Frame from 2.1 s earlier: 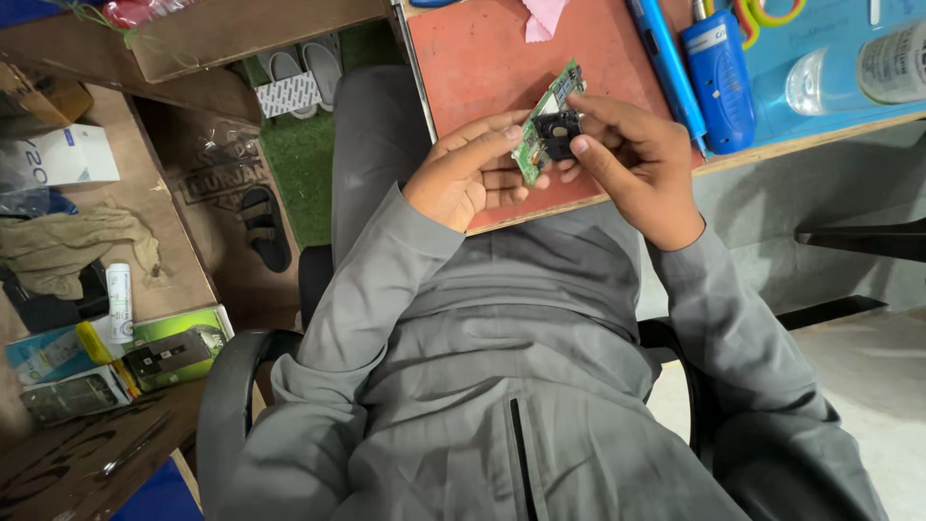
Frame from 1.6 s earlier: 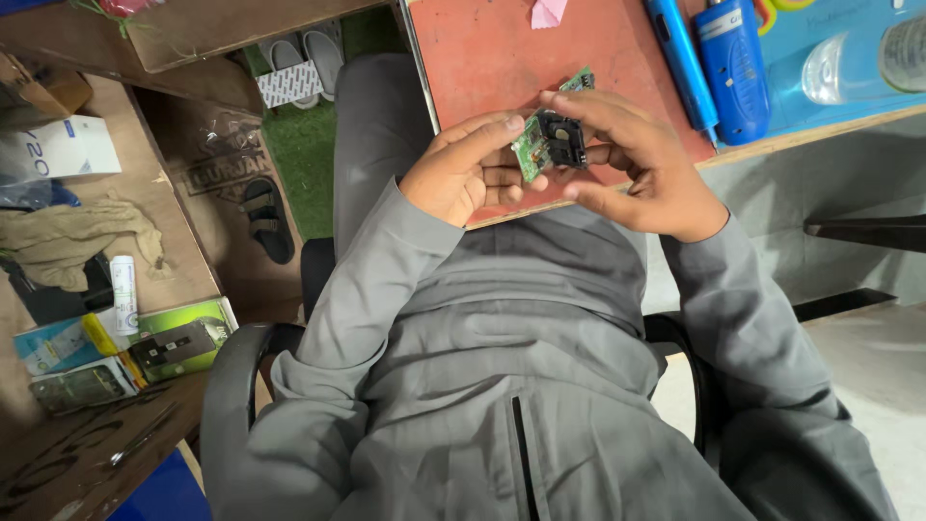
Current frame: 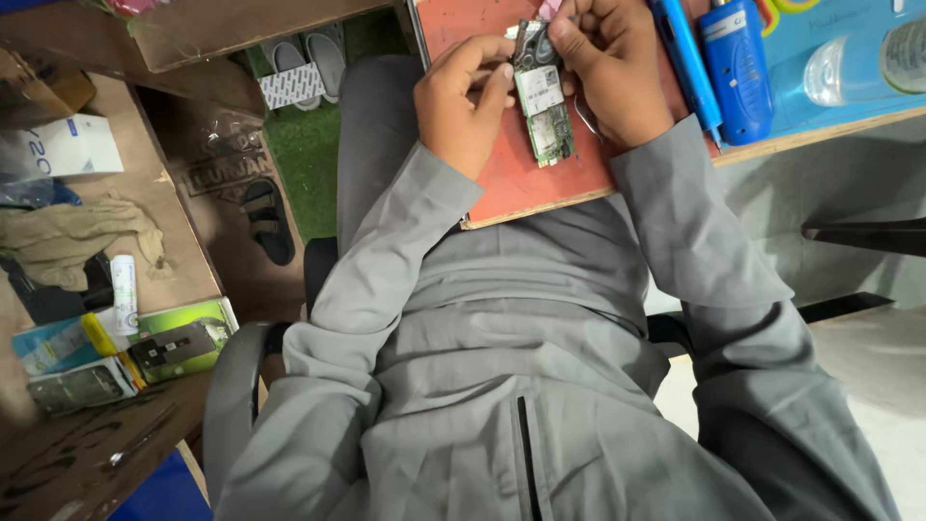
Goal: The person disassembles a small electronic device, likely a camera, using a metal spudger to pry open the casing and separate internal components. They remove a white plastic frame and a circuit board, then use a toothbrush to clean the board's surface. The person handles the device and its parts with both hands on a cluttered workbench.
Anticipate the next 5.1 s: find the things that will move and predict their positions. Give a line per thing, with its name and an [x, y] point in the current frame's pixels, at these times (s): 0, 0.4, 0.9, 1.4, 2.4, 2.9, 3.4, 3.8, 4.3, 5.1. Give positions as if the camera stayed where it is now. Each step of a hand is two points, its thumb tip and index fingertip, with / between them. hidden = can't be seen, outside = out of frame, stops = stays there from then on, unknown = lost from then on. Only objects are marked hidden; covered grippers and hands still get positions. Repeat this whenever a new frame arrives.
green circuit board with black plastic piece: [540, 94] [537, 85] [535, 84] [533, 87] [534, 83] [528, 76] [534, 75] [530, 96] [522, 91] [506, 80]
left hand: [509, 69]/[511, 47] [516, 62]/[509, 48] [517, 60]/[509, 56] [517, 56]/[500, 56] [515, 55]/[505, 52] [504, 57]/[505, 22] [509, 61]/[516, 32] [484, 81]/[486, 50] [488, 140]/[481, 82] [463, 48]/[469, 21]
right hand: [553, 24]/[556, 33] [559, 27]/[566, 33] [557, 32]/[568, 34] [537, 47]/[545, 44] [542, 45]/[546, 43] [558, 35]/[554, 18] [559, 69]/[567, 50] [562, 108]/[553, 66] [581, 114]/[563, 89] [547, 225]/[522, 194]

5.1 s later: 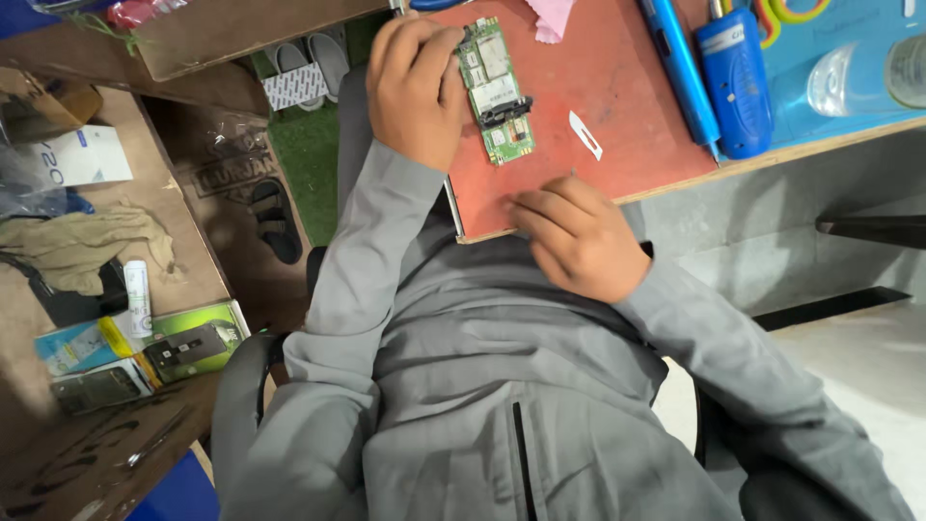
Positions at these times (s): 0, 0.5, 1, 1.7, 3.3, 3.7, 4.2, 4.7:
clear plastic bottle with white cap: [887, 77] [887, 77] [887, 77] [887, 77] [889, 181] [629, 263] [629, 269] [617, 262]
left hand: [450, 60]/[454, 34] [452, 146]/[452, 131] [474, 159]/[475, 143] [477, 158]/[479, 144] [482, 165]/[480, 128] [480, 163]/[476, 125] [482, 159]/[480, 121] [494, 162]/[473, 132]
right hand: [538, 234]/[511, 205] [571, 175]/[557, 150] [543, 168]/[527, 139] [547, 176]/[519, 139] [919, 150]/outside [583, 280]/[630, 221] [593, 250]/[640, 194] [579, 271]/[605, 210]

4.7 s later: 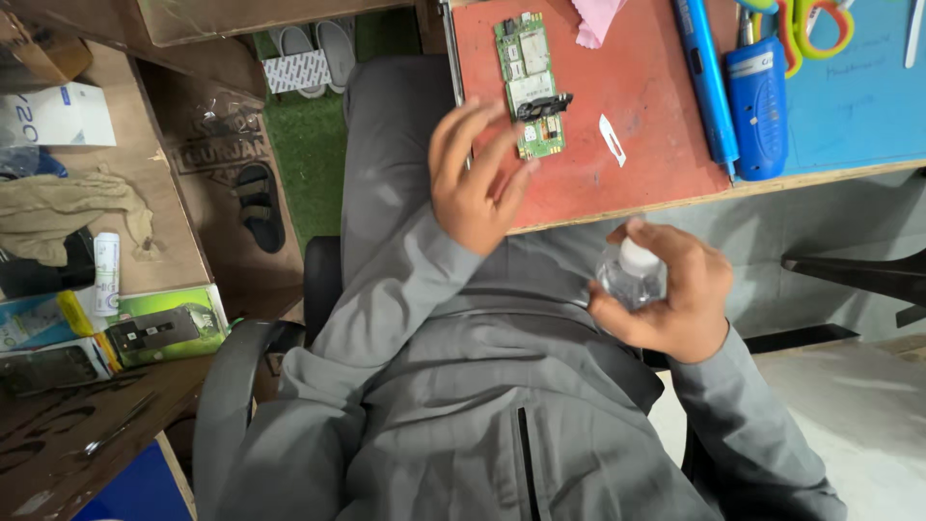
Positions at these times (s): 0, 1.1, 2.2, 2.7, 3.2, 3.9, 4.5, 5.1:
clear plastic bottle with white cap: [629, 275] [614, 293] [615, 272] [620, 272] [619, 266] outside outside outside
blue and green toothbrush: [754, 3] [754, 3] [754, 3] [754, 3] [754, 3] [754, 3] [754, 3] outside
left hand: [526, 161]/[513, 128] [571, 214]/[578, 212] [526, 199]/[528, 156] [526, 200]/[529, 157] [526, 217]/[533, 173] [513, 207]/[518, 170] [520, 185]/[520, 159] [525, 128]/[528, 88]
right hand: [598, 279]/[639, 223] [579, 294]/[613, 258] [591, 272]/[626, 225] [591, 276]/[635, 231] [592, 284]/[635, 237] outside [918, 102]/outside outside

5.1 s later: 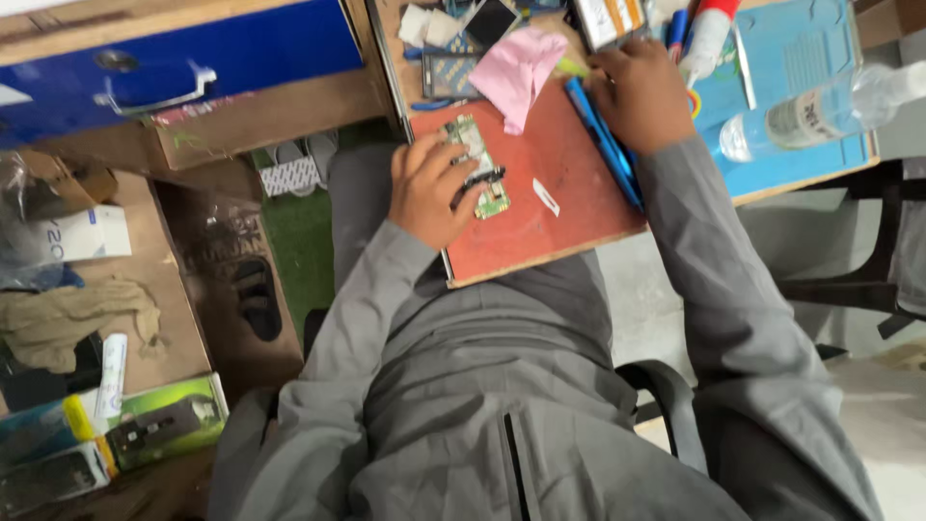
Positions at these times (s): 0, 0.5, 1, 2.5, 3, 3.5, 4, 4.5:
blue and green toothbrush: [577, 68] [594, 128] [504, 225] [507, 222] [503, 222] [516, 225] [550, 205] [531, 190]
left hand: [480, 190]/[476, 160] [482, 222]/[488, 164] [484, 210]/[487, 156] [473, 204]/[489, 159] [472, 204]/[485, 157] [473, 204]/[486, 157] [480, 208]/[487, 166] [490, 181]/[484, 172]
right hand: [599, 78]/[599, 67] [630, 170]/[639, 155] [545, 267]/[538, 235] [544, 267]/[539, 243] [543, 258]/[535, 223] [554, 253]/[543, 231] [602, 233]/[599, 218] [584, 223]/[572, 200]

